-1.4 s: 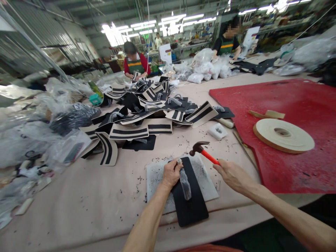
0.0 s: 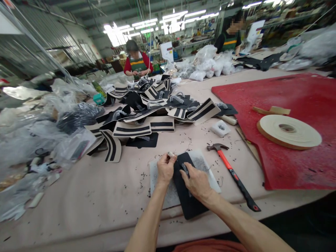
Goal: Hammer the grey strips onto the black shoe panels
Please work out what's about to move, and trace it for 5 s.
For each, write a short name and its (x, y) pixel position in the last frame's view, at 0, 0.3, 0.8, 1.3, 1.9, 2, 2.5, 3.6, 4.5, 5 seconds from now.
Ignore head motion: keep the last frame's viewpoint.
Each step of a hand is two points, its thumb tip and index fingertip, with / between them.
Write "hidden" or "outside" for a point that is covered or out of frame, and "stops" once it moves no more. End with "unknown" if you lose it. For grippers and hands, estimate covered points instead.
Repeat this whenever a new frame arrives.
claw hammer with orange and black handle: (232, 172) (232, 172) (232, 172) (232, 172) (224, 166) (218, 155) (229, 135) (232, 170) stops
small white-wrapped punch tool: (171, 155) (173, 155) (175, 156) (177, 156) (177, 157) (178, 156) (179, 158) (164, 156) hidden hidden
left hand: (176, 156)/(175, 156) (176, 155)/(176, 155) (178, 157)/(178, 155) (180, 158)/(181, 158) (180, 160)/(182, 160) (180, 160)/(183, 160) (180, 161)/(183, 161) (168, 156)/(168, 159) unknown
right hand: (183, 171)/(184, 165) (178, 174)/(182, 168) (177, 176)/(183, 173) (186, 172)/(187, 167) (218, 160)/(220, 167) (212, 156)/(214, 163) (214, 147)/(214, 152) (193, 176)/(183, 173) (212, 108)/(219, 102) (210, 107)/(214, 106)

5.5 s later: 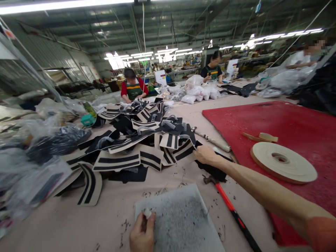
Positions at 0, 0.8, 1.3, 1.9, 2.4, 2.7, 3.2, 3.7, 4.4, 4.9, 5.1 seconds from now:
claw hammer with orange and black handle: (233, 211) (233, 211) (233, 211) (233, 211) (233, 211) (240, 218) (276, 206) (212, 214) (198, 220) (244, 227) (247, 248)
small white-wrapped punch tool: (148, 213) (145, 209) (159, 204) (166, 197) (169, 197) (172, 200) (172, 198) (172, 201) stops
black shoe panel with grey strip: (210, 165) (182, 233) (180, 244) (181, 244) (182, 246) (183, 248) stops
black shoe panel with grey strip: (214, 170) (215, 184) stops
left hand: (154, 217)/(152, 218) (150, 210)/(150, 208) (163, 205)/(163, 206) (170, 199)/(170, 195) (172, 200)/(173, 199) (173, 203)/(176, 201) (173, 203)/(177, 201) (174, 204)/(177, 202) (174, 205)/(177, 204) stops
right hand: (195, 151)/(198, 155) outside (174, 244)/(174, 217) (178, 244)/(175, 226) (184, 244)/(181, 219) (236, 219)/(237, 213) (273, 207)/(277, 214) (211, 213)/(217, 221) (200, 206)/(207, 213) (239, 223)/(245, 237) (221, 229)/(215, 216)

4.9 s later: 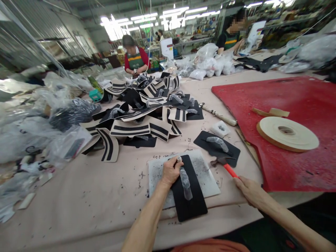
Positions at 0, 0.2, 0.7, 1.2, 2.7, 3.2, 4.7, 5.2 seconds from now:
claw hammer with orange and black handle: (237, 178) (238, 188) (238, 188) (238, 188) (238, 188) (239, 195) hidden (233, 192)
small white-wrapped punch tool: (179, 160) (178, 160) (148, 153) (160, 158) (175, 157) (177, 156) (178, 157) (161, 156)
left hand: (181, 162)/(183, 162) (181, 162)/(182, 162) (152, 151)/(150, 152) (167, 158)/(165, 159) (178, 159)/(178, 158) (179, 159)/(181, 157) (180, 160)/(181, 159) (169, 155)/(169, 159)
right hand: (233, 176)/(237, 186) (219, 178)/(214, 170) (187, 180)/(183, 179) (181, 174)/(184, 167) (182, 179)/(182, 170) (232, 187)/(234, 189) unknown

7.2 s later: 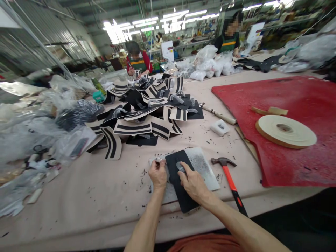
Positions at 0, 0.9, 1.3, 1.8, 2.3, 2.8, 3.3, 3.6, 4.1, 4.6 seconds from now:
claw hammer with orange and black handle: (233, 188) (233, 188) (233, 188) (234, 188) (233, 179) (214, 126) (228, 162) (233, 167) stops
small white-wrapped punch tool: (158, 161) (172, 154) (171, 154) (175, 153) (175, 155) (176, 154) (177, 156) (176, 155) (157, 146) hidden
left hand: (163, 160)/(163, 161) (175, 154)/(175, 153) (175, 155)/(174, 153) (177, 157)/(179, 156) (177, 158)/(179, 155) (177, 158)/(180, 157) (178, 158)/(180, 157) (178, 158)/(179, 158) (163, 149)/(162, 153) unknown
right hand: (180, 172)/(180, 163) (179, 172)/(178, 167) (179, 173)/(178, 166) (220, 176)/(223, 171) (222, 164)/(223, 170) (198, 135)/(202, 141) (219, 154)/(222, 162) (197, 168)/(191, 161) (186, 164)/(179, 164) (133, 163)/(129, 158)

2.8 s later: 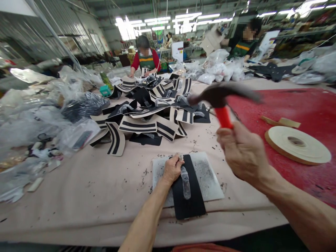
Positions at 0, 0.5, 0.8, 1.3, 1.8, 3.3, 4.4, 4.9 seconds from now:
claw hammer with orange and black handle: (229, 134) (235, 171) (239, 178) stops
small white-wrapped punch tool: (180, 157) (181, 160) (180, 159) (162, 148) hidden (160, 162) (172, 160) (175, 160)
black shoe panel with grey strip: hidden hidden hidden hidden hidden (184, 180) (183, 190) (185, 191)
left hand: (182, 162)/(184, 161) (182, 162)/(184, 161) (182, 162)/(183, 162) (168, 151)/(167, 155) unknown
right hand: (210, 142)/(213, 148) (225, 162)/(228, 171) (201, 174)/(196, 166) (190, 168)/(183, 168) (137, 163)/(134, 157) (187, 200)/(183, 202) (182, 182)/(181, 172) (215, 177)/(215, 170)

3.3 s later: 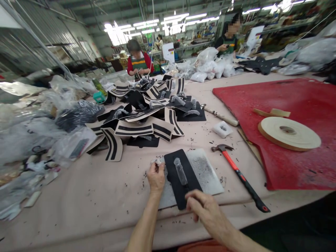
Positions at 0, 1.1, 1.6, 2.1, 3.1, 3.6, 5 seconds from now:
claw hammer with orange and black handle: (237, 172) (237, 172) (237, 172) (233, 173) (230, 161) (239, 161) (239, 161)
small white-wrapped punch tool: (159, 162) (170, 159) (173, 159) (175, 160) (175, 162) (170, 159) (173, 154)
black shoe panel with grey strip: (183, 178) (183, 188) (185, 188) (185, 188) (185, 188) (184, 189) (187, 183)
left hand: (163, 163)/(162, 166) (173, 160)/(173, 158) (175, 162)/(177, 160) (176, 163)/(179, 160) (176, 164)/(179, 162) (174, 159)/(173, 161) (177, 154)/(177, 154)
right hand: (187, 197)/(184, 200) (181, 179)/(180, 170) (213, 171)/(213, 164) (227, 166)/(230, 174) (228, 162)/(234, 170) (183, 179)/(175, 176) (184, 179)/(184, 174)

